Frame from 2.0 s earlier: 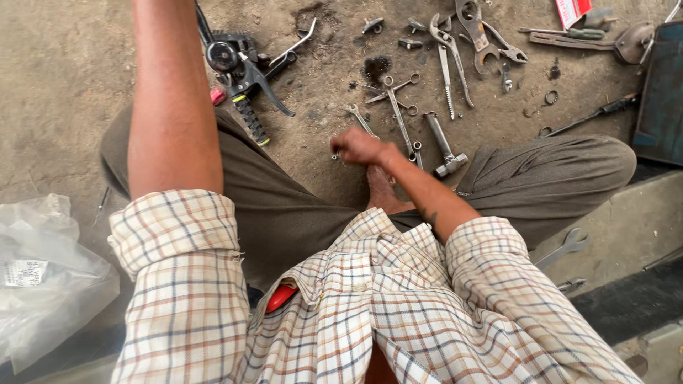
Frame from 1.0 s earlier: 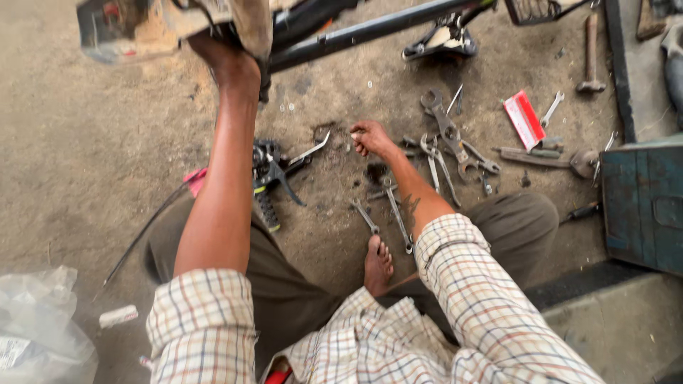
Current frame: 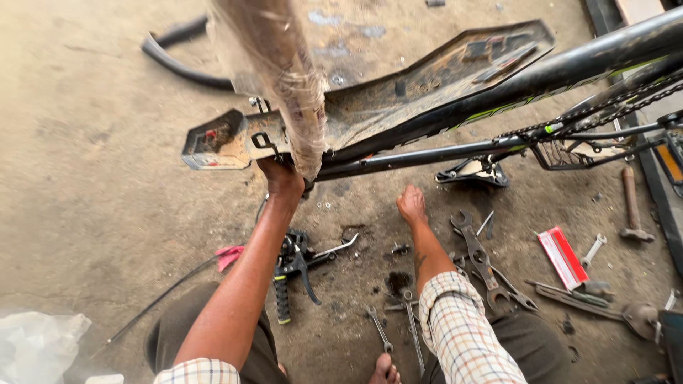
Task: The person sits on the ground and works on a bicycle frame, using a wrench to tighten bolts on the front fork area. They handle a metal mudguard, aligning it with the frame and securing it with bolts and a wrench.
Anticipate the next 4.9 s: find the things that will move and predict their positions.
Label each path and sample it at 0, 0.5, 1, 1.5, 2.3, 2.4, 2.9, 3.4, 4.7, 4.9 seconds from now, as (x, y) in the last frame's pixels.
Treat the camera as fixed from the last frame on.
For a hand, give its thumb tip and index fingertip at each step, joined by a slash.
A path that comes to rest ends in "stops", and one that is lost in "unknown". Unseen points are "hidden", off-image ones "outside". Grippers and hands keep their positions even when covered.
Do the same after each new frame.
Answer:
dirty black mudguard: (368, 109) (362, 102) (329, 108) (351, 105) (359, 103) (359, 102) (360, 104) (360, 102) (365, 98) (365, 97)
black brake caliper: (266, 144) (258, 140) (250, 117) (253, 123) (270, 122) (272, 121) (275, 119) (272, 119) (266, 112) (265, 109)
left hand: (253, 129)/(285, 116) (248, 129)/(283, 115) (237, 117)/(273, 98) (237, 109)/(279, 86) (244, 114)/(285, 89) (246, 114)/(285, 90) (246, 113)/(284, 98) (245, 113)/(287, 90) (239, 109)/(281, 91) (236, 113)/(271, 89)
right hand: (395, 187)/(401, 183) (393, 193)/(402, 183) (351, 152)/(352, 142) (323, 126)/(316, 125) (342, 145)/(339, 158) (343, 147)/(344, 154) (326, 140)/(333, 154) (325, 142)/(324, 163) (315, 137)/(312, 150) (314, 136)/(308, 140)

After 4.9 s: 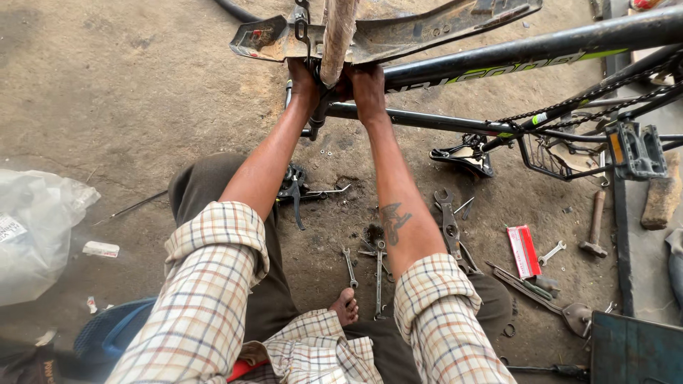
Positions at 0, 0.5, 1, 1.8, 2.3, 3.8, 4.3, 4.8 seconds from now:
small steel combination wrench: (350, 268) (350, 268) (350, 268) (350, 268) (350, 268) (350, 268) (350, 268) (342, 252)
dirty black mudguard: (386, 36) (378, 38) (372, 39) (383, 37) (388, 36) (379, 43) (340, 47) (300, 51)
right hand: (338, 55)/(332, 59) (356, 46)/(350, 50) (354, 52)/(344, 50) (336, 49)/(327, 58) (343, 57)/(329, 66) (405, 158)/(399, 159) (383, 232)/(380, 226) (334, 267)/(337, 249)

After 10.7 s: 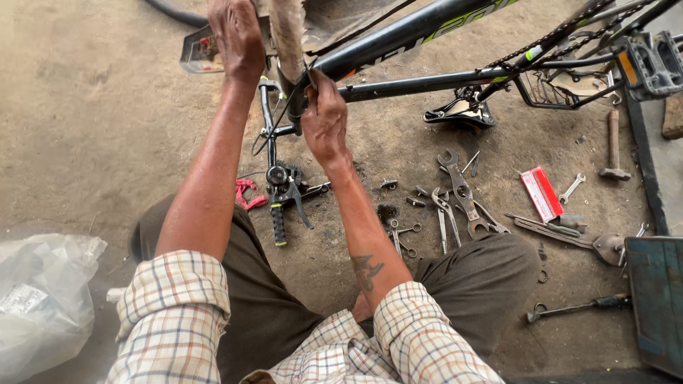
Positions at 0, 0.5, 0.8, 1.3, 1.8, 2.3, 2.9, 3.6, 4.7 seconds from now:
small steel combination wrench: (312, 79) (309, 75) (317, 71) (328, 79) (310, 84) (302, 74) (316, 78) hidden hidden
dirty black mudguard: (339, 21) (337, 13) (339, 13) (344, 14) (340, 12) (339, 10) (347, 7) stops
right hand: (312, 86)/(308, 65) (305, 81)/(308, 55) (324, 84)/(317, 74) (342, 96)/(339, 89) (310, 103)/(314, 85) (305, 99)/(309, 73) (327, 99)/(323, 78) (311, 87)/(304, 59) (306, 84)/(308, 57)

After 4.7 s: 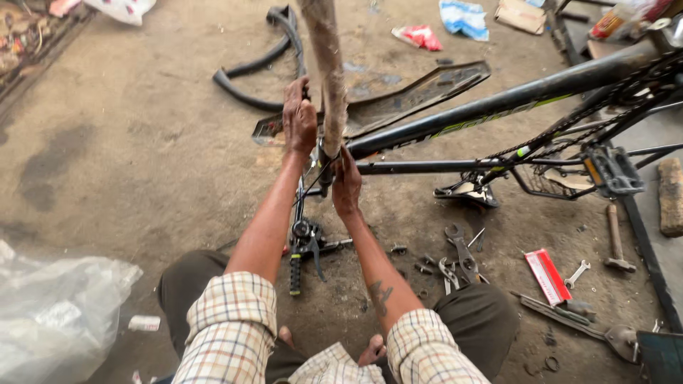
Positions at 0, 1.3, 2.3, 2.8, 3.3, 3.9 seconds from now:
small steel combination wrench: hidden (351, 151) hidden hidden (356, 196) (367, 222)
left hand: (305, 98)/(307, 74) (306, 95)/(312, 73) (308, 91)/(300, 67) (306, 100)/(297, 70) (307, 101)/(301, 75) (299, 134)/(298, 122)
right hand: (338, 159)/(342, 140) (347, 154)/(342, 152) (341, 152)/(343, 134) (344, 158)/(336, 158) (356, 203)/(354, 195) (364, 225)/(364, 213)

